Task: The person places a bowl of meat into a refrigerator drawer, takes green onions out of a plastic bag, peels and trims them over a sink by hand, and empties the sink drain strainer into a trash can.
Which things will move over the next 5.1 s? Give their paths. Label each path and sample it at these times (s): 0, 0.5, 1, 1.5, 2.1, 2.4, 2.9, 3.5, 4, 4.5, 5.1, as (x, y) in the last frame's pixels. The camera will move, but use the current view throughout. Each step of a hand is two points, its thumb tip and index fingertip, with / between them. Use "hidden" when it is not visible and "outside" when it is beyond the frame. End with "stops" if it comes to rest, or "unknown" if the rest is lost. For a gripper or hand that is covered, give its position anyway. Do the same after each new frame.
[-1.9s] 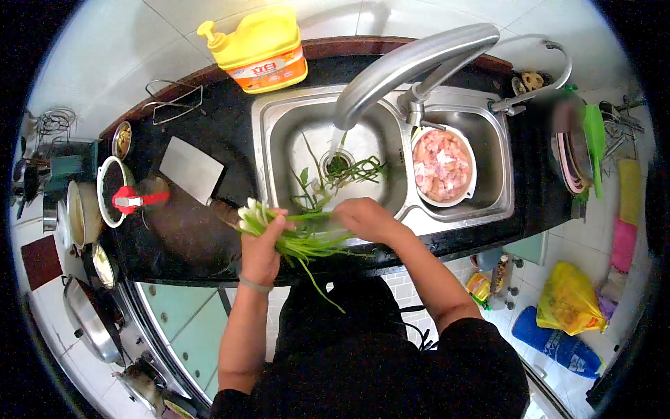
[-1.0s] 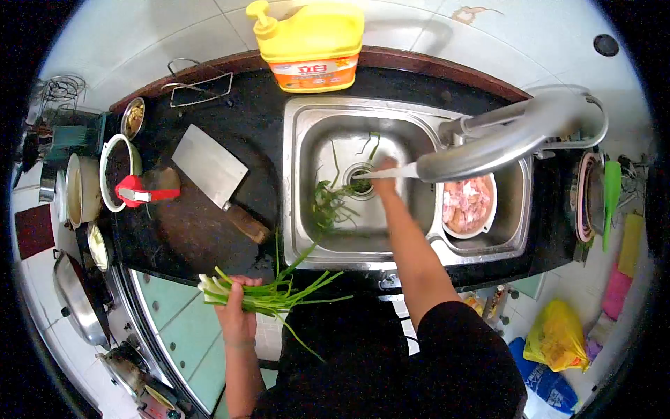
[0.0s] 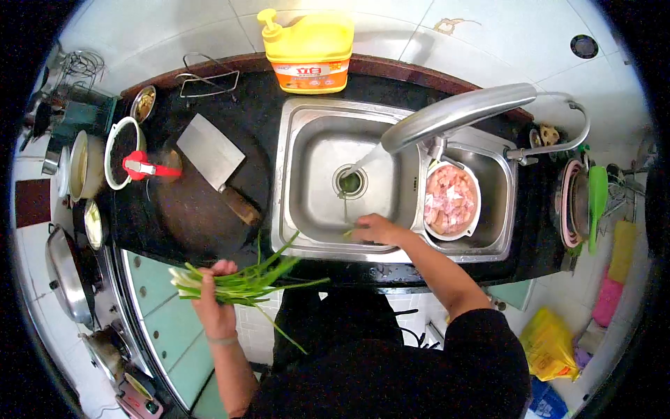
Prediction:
bunch of green onions: (232, 286) (240, 320) (301, 345) (341, 356) (443, 342) (448, 338) (399, 364) (290, 378) (264, 331) (360, 253) (398, 191)
green onion trimmings: (358, 230) (379, 205) (418, 273) (516, 331) (491, 298) (473, 291) (473, 291) hidden hidden hidden hidden
left hand: (209, 274)/(212, 270) (209, 313)/(215, 311) (278, 341)/(285, 334) (326, 349)/(333, 349) (441, 330)/(440, 329) (447, 326)/(446, 326) (389, 356)/(391, 356) (261, 377)/(269, 376) (237, 327)/(239, 310) (357, 197)/(354, 182) (411, 139)/(388, 130)
right hand: (351, 238)/(354, 233) (380, 215)/(385, 218) (445, 275)/(439, 273) (536, 335)/(533, 332) (500, 299)/(500, 297) (488, 299)/(492, 293) (483, 318)/(483, 316) (441, 292)/(429, 285) (337, 136)/(323, 138) (321, 204)/(293, 180) (382, 195)/(378, 168)

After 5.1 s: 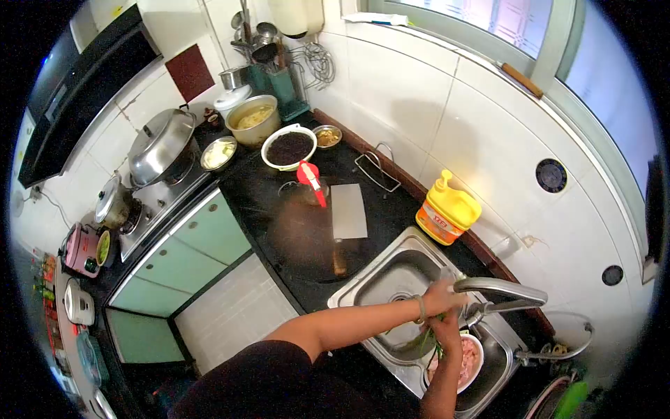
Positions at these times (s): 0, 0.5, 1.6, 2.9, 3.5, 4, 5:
bunch of green onions: (438, 319) (438, 290) (365, 287) (344, 303) (341, 304) (345, 304) (291, 327)
metal sink drain strainer: (401, 306) (401, 306) (401, 306) (403, 304) (403, 304) (401, 305) (369, 392)
left hand: (465, 293)/(457, 283) (451, 269)/(451, 277) (368, 269)/(367, 278) (331, 285)/(336, 295) (330, 288)/(333, 298) (334, 287)/(338, 296) (271, 304)/(277, 309)
right hand: (427, 317)/(435, 302) (427, 319)/(427, 314) (455, 315)/(448, 319) (400, 312)/(399, 302) (403, 315)/(400, 309) (392, 319)/(397, 317) (362, 404)/(365, 401)

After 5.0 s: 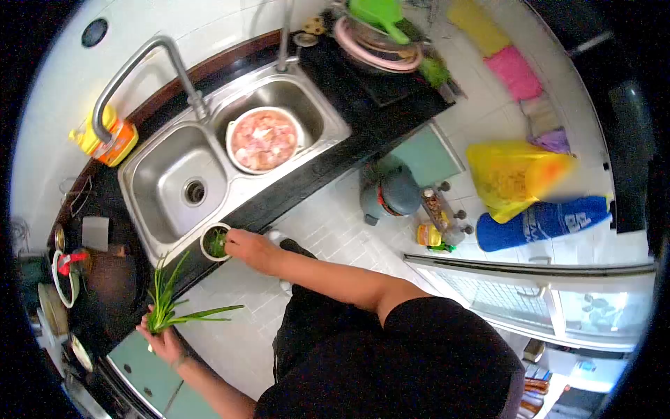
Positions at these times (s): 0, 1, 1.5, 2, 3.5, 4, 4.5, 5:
bunch of green onions: (163, 312) (198, 238) (197, 235) (207, 237) (330, 223) (333, 271) (311, 311) (281, 315)
metal sink drain strainer: (217, 242) (411, 187) (415, 186) (409, 188) (391, 165) (331, 246) (308, 290) (262, 303)
left hand: (138, 326)/(142, 321) (184, 232)/(180, 226) (195, 235)/(174, 222) (190, 230)/(193, 228) (311, 203)/(313, 204) (311, 254)/(321, 239) (301, 298)/(295, 271) (256, 305)/(257, 291)
right hand: (236, 253)/(232, 249) (410, 195)/(409, 194) (407, 196)/(411, 191) (408, 196)/(410, 193) (390, 189)/(388, 182) (345, 250)/(342, 240) (311, 247)/(302, 243) (331, 219)/(330, 215)

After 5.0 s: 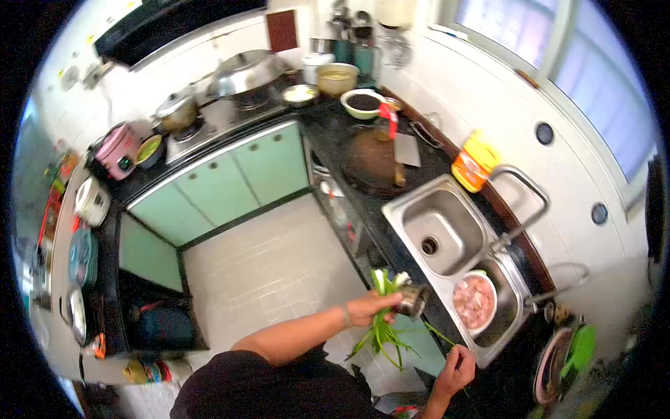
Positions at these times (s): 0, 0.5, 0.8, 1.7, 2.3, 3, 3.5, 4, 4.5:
bunch of green onions: (383, 314) (372, 323) (382, 321) (363, 301) (329, 229) (319, 164) (292, 135) (326, 136) (342, 148)
metal sink drain strainer: (411, 301) (397, 291) (405, 284) (384, 267) (359, 225) (431, 240) (427, 216) stops
left hand: (401, 296)/(404, 298) (381, 281)/(384, 288) (398, 279)/(404, 289) (369, 255)/(379, 269) (340, 208)/(354, 221) (315, 144)/(320, 147) (287, 118)/(291, 121) (337, 129)/(337, 133) (355, 142)/(353, 145)
right hand: (457, 350)/(457, 350) (426, 418)/outside outside (433, 385)/(436, 382) (348, 251)/(359, 230) (425, 244)/(428, 242) (408, 191)/(409, 189) (383, 180)/(371, 189) (405, 185)/(398, 195)

